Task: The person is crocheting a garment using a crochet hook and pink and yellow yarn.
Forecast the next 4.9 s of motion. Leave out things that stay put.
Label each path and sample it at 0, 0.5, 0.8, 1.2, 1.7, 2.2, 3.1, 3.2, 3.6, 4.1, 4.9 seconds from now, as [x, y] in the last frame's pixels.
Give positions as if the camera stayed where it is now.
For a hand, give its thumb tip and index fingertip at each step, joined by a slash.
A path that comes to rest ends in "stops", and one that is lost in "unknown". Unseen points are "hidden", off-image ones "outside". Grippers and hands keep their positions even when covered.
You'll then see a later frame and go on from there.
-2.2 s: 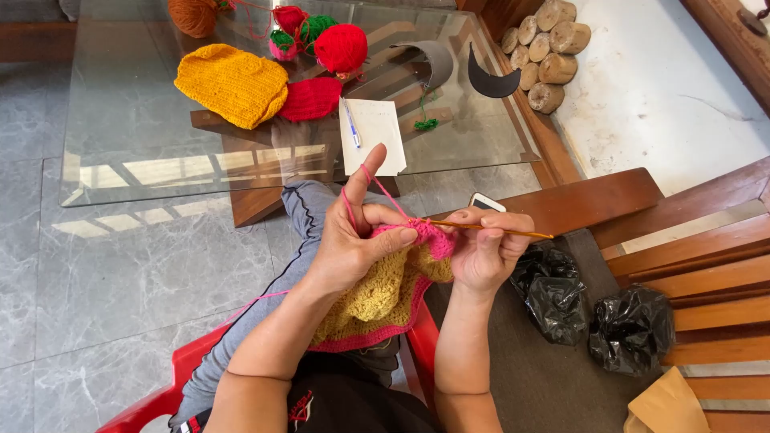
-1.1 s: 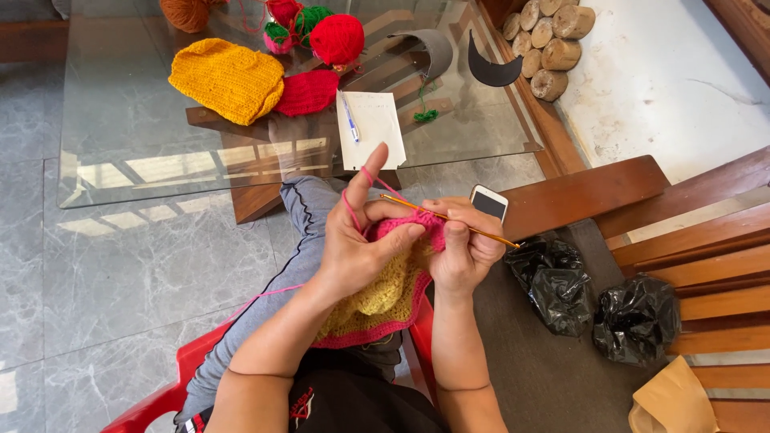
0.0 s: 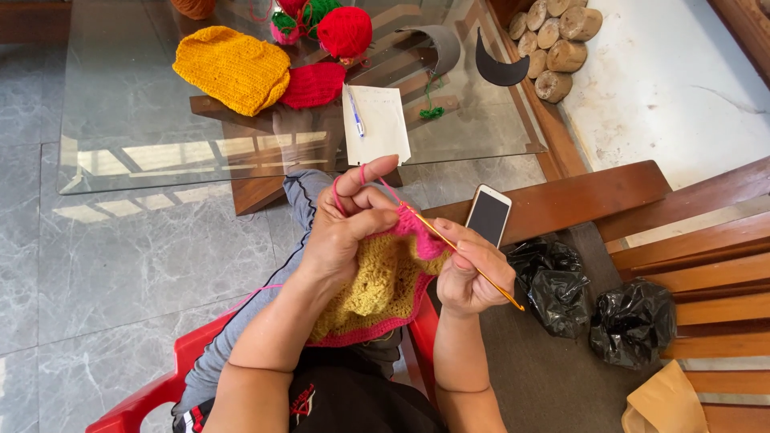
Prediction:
gold crochet hook: [463, 255] [474, 266] [483, 261] [458, 234] [479, 234] [490, 231] [498, 244] [499, 252] [437, 252] [482, 269] [458, 226]
left hand: [390, 219]/[394, 163] [396, 243]/[406, 175] [382, 246]/[411, 193] [428, 232]/[395, 155] [389, 219]/[386, 139] [419, 236]/[415, 157] [404, 237]/[394, 146] [402, 235]/[385, 144] [401, 213]/[369, 142] [399, 226]/[388, 150] [422, 229]/[396, 161]
right hand: [463, 259]/[471, 244] [475, 276]/[477, 253] [491, 267]/[489, 249] [458, 233]/[458, 229] [475, 233]/[481, 222] [513, 239]/[505, 226] [519, 246]/[505, 234] [512, 251]/[505, 242] [430, 248]/[442, 241] [477, 274]/[484, 254] [461, 229]/[463, 217]

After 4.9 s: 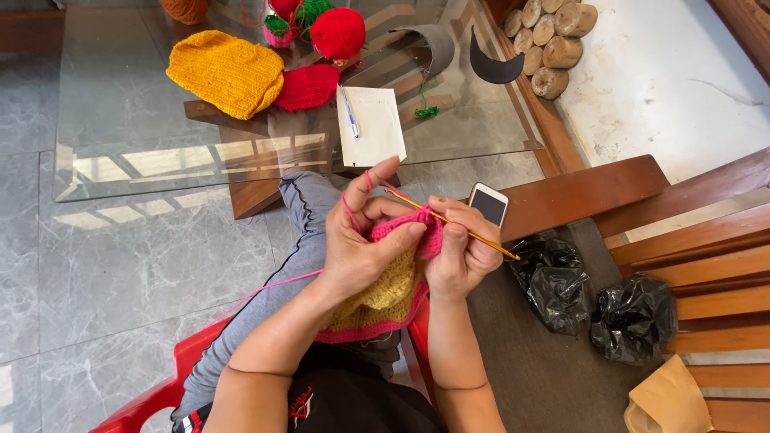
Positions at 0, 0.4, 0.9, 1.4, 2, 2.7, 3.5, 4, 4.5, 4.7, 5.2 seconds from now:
gold crochet hook: [452, 224] [425, 225] [468, 246] [470, 236] [498, 224] [439, 229] [471, 254] [489, 274] [494, 259] [481, 243] [471, 243]
yellow and pink crochet piece: [383, 284] [382, 284] [375, 279] [377, 282] [390, 274] [383, 289] [372, 287] [369, 295] [371, 296] [381, 294] [381, 289]
left hand: [417, 227]/[390, 160] [412, 219]/[372, 144] [400, 227]/[401, 170] [407, 236]/[415, 188] [385, 240]/[372, 183] [418, 239]/[374, 152] [399, 244]/[391, 152] [381, 261]/[418, 185] [384, 253]/[413, 191] [415, 241]/[401, 163] [415, 246]/[419, 178]
right hand: [455, 227]/[457, 215] [415, 225]/[427, 221] [472, 252]/[477, 237] [477, 237]/[475, 229] [523, 224]/[510, 220] [430, 229]/[443, 226] [477, 259]/[482, 246] [494, 283]/[499, 262] [516, 269]/[509, 250] [495, 243]/[490, 234] [484, 252]/[488, 241]

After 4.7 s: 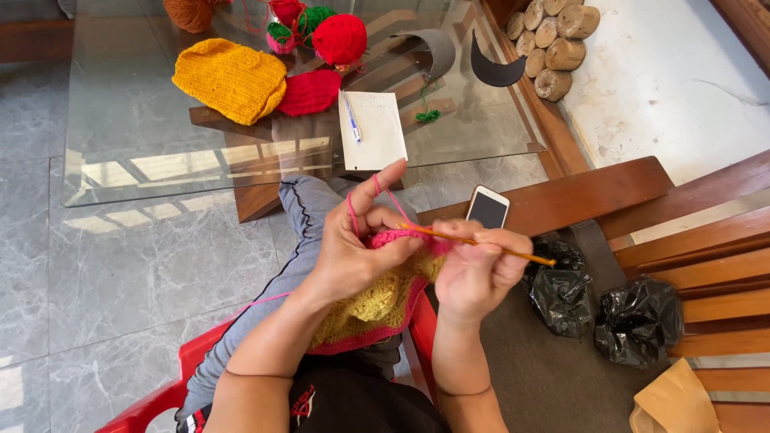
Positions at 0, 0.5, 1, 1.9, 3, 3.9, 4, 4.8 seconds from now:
gold crochet hook: [478, 244] [469, 245] [484, 236] [446, 262] [480, 232] [462, 263] [470, 263] [489, 226]
yellow and pink crochet piece: [379, 296] [380, 291] [380, 291] [371, 284] [382, 284] [370, 284] [368, 284] [388, 281]
left hand: [412, 243]/[398, 166] [413, 248]/[415, 181] [397, 245]/[407, 194] [391, 233]/[395, 187] [374, 225]/[396, 197] [390, 227]/[386, 173] [385, 225]/[382, 176] [359, 216]/[380, 186]
right hand: [492, 244]/[487, 236] [481, 253]/[486, 242] [513, 232]/[496, 229] [448, 267]/[459, 256] [502, 233]/[489, 228] [463, 266]/[469, 250] [472, 269]/[478, 252] [514, 224]/[498, 225]

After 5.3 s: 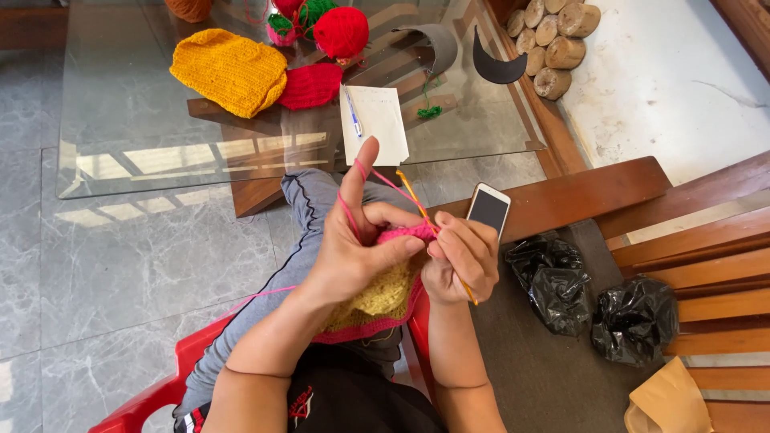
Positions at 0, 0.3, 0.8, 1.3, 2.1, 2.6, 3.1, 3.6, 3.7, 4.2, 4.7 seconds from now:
gold crochet hook: [437, 237] [463, 248] [476, 255] [477, 268] [475, 286] [471, 263] [456, 251] [434, 240] [447, 242] [468, 260] [487, 275]
yellow and pink crochet piece: [381, 289] [375, 284] [370, 286] [366, 293] [371, 292] [379, 290] [381, 289] [380, 290] [379, 289] [376, 287] [370, 293]
left hand: [413, 244]/[367, 150] [398, 233]/[368, 139] [397, 241]/[377, 144] [381, 246]/[404, 173] [396, 243]/[386, 148] [402, 231]/[366, 150] [407, 236]/[368, 151] [402, 232]/[357, 147] [397, 227]/[352, 142] [398, 229]/[363, 143] [390, 254]/[408, 176]
right hand: [433, 243]/[446, 234] [464, 255]/[472, 239] [482, 266]/[479, 240] [486, 279]/[485, 256] [480, 296]/[485, 275] [477, 275]/[484, 255] [458, 262]/[464, 246] [436, 253]/[443, 241] [453, 252]/[457, 240] [476, 273]/[479, 253] [497, 287]/[497, 266]

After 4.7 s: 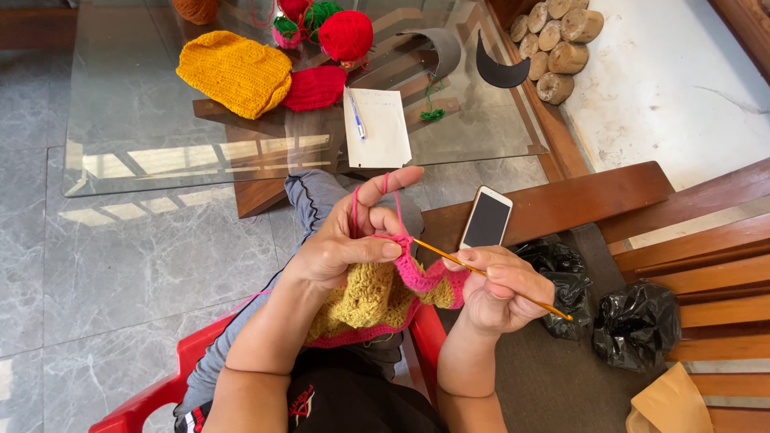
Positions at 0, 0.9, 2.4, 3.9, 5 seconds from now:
gold crochet hook: [491, 278] [462, 233] [431, 238] [467, 261] [499, 254]
yellow and pink crochet piece: [374, 293] [391, 279] [374, 279] [392, 290] [382, 289]
left hand: [394, 255]/[413, 178] [401, 215]/[401, 157] [398, 230]/[398, 167] [426, 249]/[363, 150] [404, 242]/[401, 168]
right hand: [500, 289]/[500, 269] [458, 233]/[468, 224] [428, 245]/[438, 237] [468, 268]/[469, 251] [520, 257]/[509, 245]

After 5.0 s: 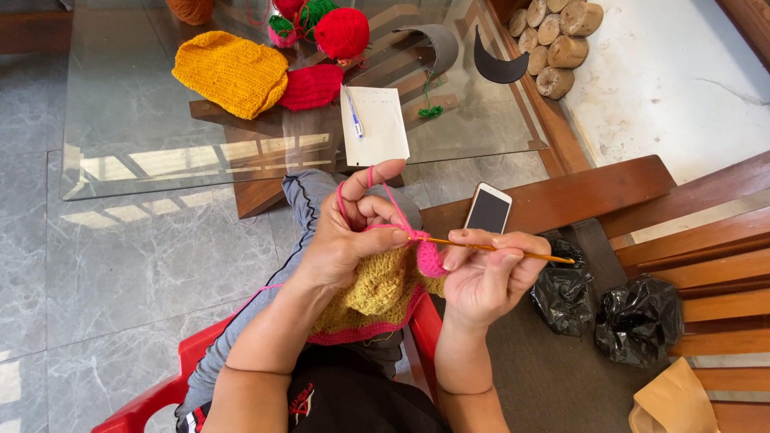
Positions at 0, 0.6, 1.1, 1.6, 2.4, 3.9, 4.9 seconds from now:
gold crochet hook: [496, 250] [499, 256] [441, 237] [443, 242] [480, 256] [513, 252] [491, 238]
left hand: [401, 240]/[397, 166] [400, 239]/[394, 162] [411, 230]/[363, 146] [400, 236]/[394, 161] [374, 243]/[394, 199] [406, 230]/[410, 206] [400, 230]/[405, 210]
right hand: [517, 253]/[507, 242] [517, 268]/[513, 246] [436, 239]/[443, 228] [446, 250]/[457, 241] [501, 261]/[496, 247] [521, 256]/[493, 237] [525, 249]/[491, 236]

